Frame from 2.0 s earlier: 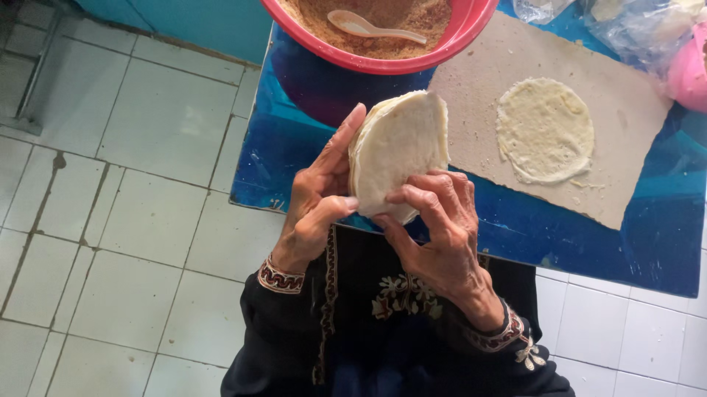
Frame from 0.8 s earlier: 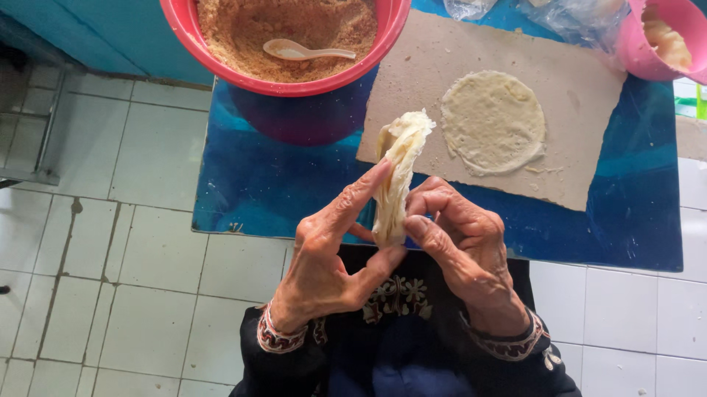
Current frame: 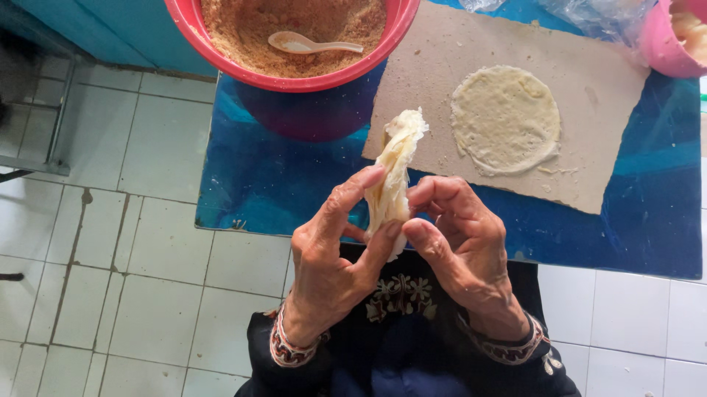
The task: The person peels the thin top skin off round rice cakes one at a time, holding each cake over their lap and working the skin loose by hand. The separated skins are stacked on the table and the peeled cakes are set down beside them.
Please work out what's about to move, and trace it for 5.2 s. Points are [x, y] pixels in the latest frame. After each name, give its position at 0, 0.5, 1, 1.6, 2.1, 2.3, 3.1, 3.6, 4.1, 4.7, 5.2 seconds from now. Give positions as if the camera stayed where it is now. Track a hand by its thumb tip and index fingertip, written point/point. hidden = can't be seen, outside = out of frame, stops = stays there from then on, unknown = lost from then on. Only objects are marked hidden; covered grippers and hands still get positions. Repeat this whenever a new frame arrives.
stack of round pale rice cakes: [393, 179] [400, 180] [370, 190] [360, 201] [362, 243] [360, 259] [382, 220] [386, 226] [379, 212] [359, 209] [369, 202]
left hand: [398, 222]/[375, 165] [398, 228]/[373, 170] [355, 216]/[337, 172] [318, 207]/[318, 186] [296, 268]/[310, 231] [306, 256]/[332, 216] [366, 255]/[365, 223] [375, 267]/[366, 230] [364, 267]/[358, 233] [296, 231]/[317, 207] [340, 255]/[344, 209]
right hand: [413, 226]/[414, 202] [423, 217]/[417, 209] [371, 236]/[383, 211] [355, 264]/[366, 239] [397, 228]/[391, 190] [387, 243]/[383, 205] [427, 210]/[402, 202] [409, 239]/[393, 222] [372, 248]/[378, 230] [333, 296]/[345, 259] [359, 281]/[363, 259]

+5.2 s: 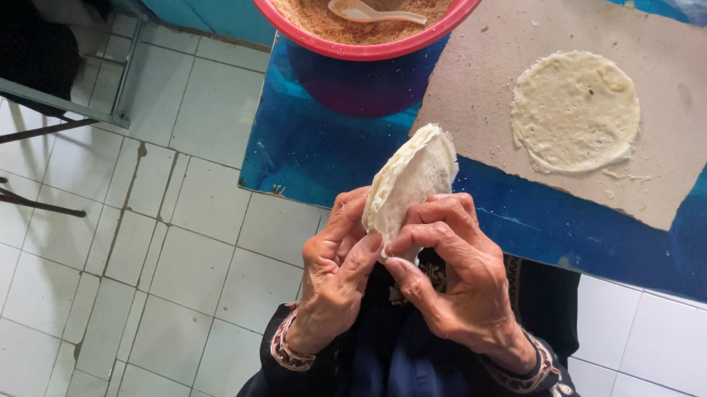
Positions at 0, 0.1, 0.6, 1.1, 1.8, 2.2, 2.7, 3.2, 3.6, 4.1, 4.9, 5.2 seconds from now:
stack of round pale rice cakes: [411, 187] [412, 187] [415, 188] [416, 187] [424, 197] [431, 194] [436, 195] [413, 192] [403, 187] [449, 187] [447, 217] [423, 212]
left hand: [375, 237]/[385, 192] [378, 237]/[387, 192] [378, 236]/[385, 197] [383, 243]/[380, 209] [396, 243]/[393, 241] [405, 238]/[401, 231] [416, 238]/[406, 231] [398, 213]/[384, 178] [377, 194]/[365, 178] [449, 218]/[439, 204] [449, 214]/[463, 200] [412, 203]/[428, 183]
right hand: [391, 265]/[398, 244] [391, 262]/[400, 242] [391, 263]/[410, 239] [384, 269]/[408, 244] [415, 255]/[423, 240] [423, 255]/[434, 239] [452, 244]/[450, 240] [437, 234]/[436, 224] [431, 234]/[435, 227] [453, 240]/[465, 201] [488, 247]/[485, 236] [482, 242]/[478, 221]

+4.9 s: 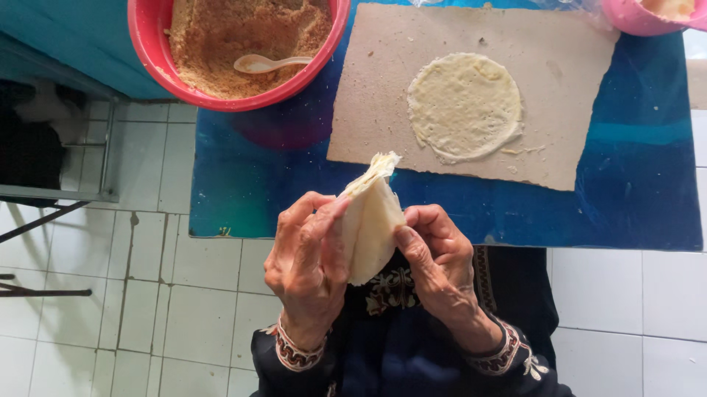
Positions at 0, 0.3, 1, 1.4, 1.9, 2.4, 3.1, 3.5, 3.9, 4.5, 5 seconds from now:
stack of round pale rice cakes: [359, 215] [339, 216] [333, 220] [301, 213] [298, 189] [293, 192] stops
thin round rice skin: [379, 226] [374, 218] [377, 223] [378, 213] [454, 203] [340, 230] [388, 238] [376, 222] [358, 221] [374, 217] [378, 219]
left hand: [339, 212]/[339, 198] [312, 210]/[313, 190] [318, 219]/[313, 206] [274, 213]/[263, 197] [262, 181]/[247, 161] [318, 235]/[343, 214] [336, 263]/[369, 233] [333, 257]/[345, 242] [341, 257]/[350, 240] [373, 247]/[368, 235] [370, 252]/[371, 240]
right hand: [402, 233]/[401, 224] [396, 230]/[394, 213] [392, 218]/[392, 207] [412, 215]/[414, 205] [478, 190]/[485, 181] [332, 310]/[320, 281] [431, 190]/[427, 187] [412, 178]/[410, 172] [353, 253]/[358, 226] [390, 245]/[392, 236] [404, 236]/[403, 231]

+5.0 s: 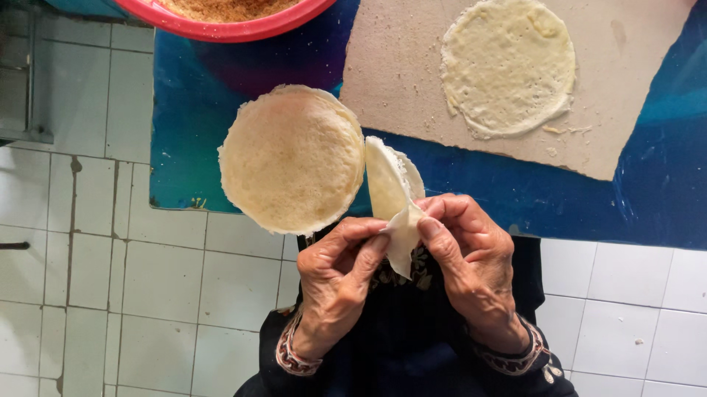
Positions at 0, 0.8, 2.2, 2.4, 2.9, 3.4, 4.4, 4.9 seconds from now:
thin round rice skin: [395, 202] [395, 233] [404, 234] [407, 233] [400, 247] [415, 259] [402, 262] [405, 264]
left hand: [385, 241]/[387, 227] [377, 244]/[373, 233] [396, 254]/[384, 245] [400, 259]/[390, 250] [383, 245]/[376, 241] [420, 273]/[408, 255] [383, 259]/[383, 252] [386, 257]/[380, 252]
right hand: [427, 225]/[424, 217] [423, 249]/[420, 238] [429, 259]/[430, 219] [414, 254]/[421, 225] [430, 254]/[429, 240] [423, 277]/[421, 259] [409, 290]/[412, 257] [430, 264]/[423, 250]

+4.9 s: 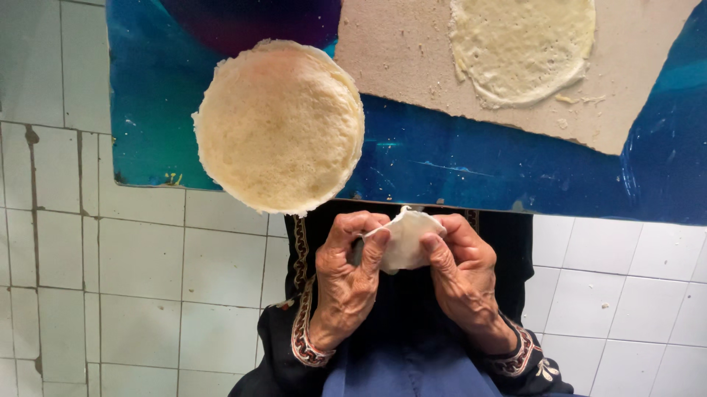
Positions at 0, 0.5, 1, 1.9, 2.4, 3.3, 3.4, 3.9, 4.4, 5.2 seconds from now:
thin round rice skin: [404, 239] [403, 247] [400, 238] [390, 237] [403, 250] [465, 263] [499, 277] [639, 138] [511, 7] [513, 26]
left hand: [386, 232]/[378, 227] [397, 242]/[387, 231] [397, 247]/[388, 231] [382, 234]/[378, 231] [389, 238]/[385, 233] [337, 219]/[351, 210] [339, 219]/[350, 209] [379, 197]/[385, 198] [370, 197]/[378, 189] [375, 203]/[383, 198]
right hand: [429, 239]/[422, 224] [424, 256]/[423, 244] [409, 258]/[411, 234] [414, 250]/[410, 237] [403, 260]/[401, 239] [512, 260]/[500, 250] [546, 269]/[535, 257] [682, 127]/[676, 90] [565, 2]/outside [578, 57]/[589, 11]

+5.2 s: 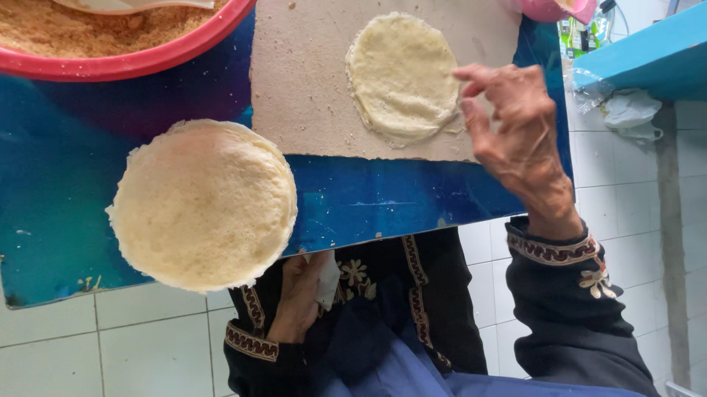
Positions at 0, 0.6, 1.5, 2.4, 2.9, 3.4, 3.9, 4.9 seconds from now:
stack of round pale rice cakes: [203, 205] [203, 205] [203, 205] [203, 205] [203, 205] [203, 205] [203, 205] [214, 215]
thin round rice skin: [327, 280] [389, 299] [431, 270] [495, 293] outside [443, 57] [444, 69] [409, 87]
left hand: [324, 248]/[331, 241] [377, 313]/[387, 308] [374, 260]/[399, 248] [470, 302]/[477, 285] outside [375, 80]/[380, 81] [365, 120]/[384, 90] [221, 302]/[161, 278]
right hand: [461, 100]/[459, 68] [435, 244]/[432, 194] [479, 263]/[454, 242] [480, 307]/[467, 285] outside [433, 112]/[438, 101] [422, 144]/[431, 125] [270, 264]/[261, 254]

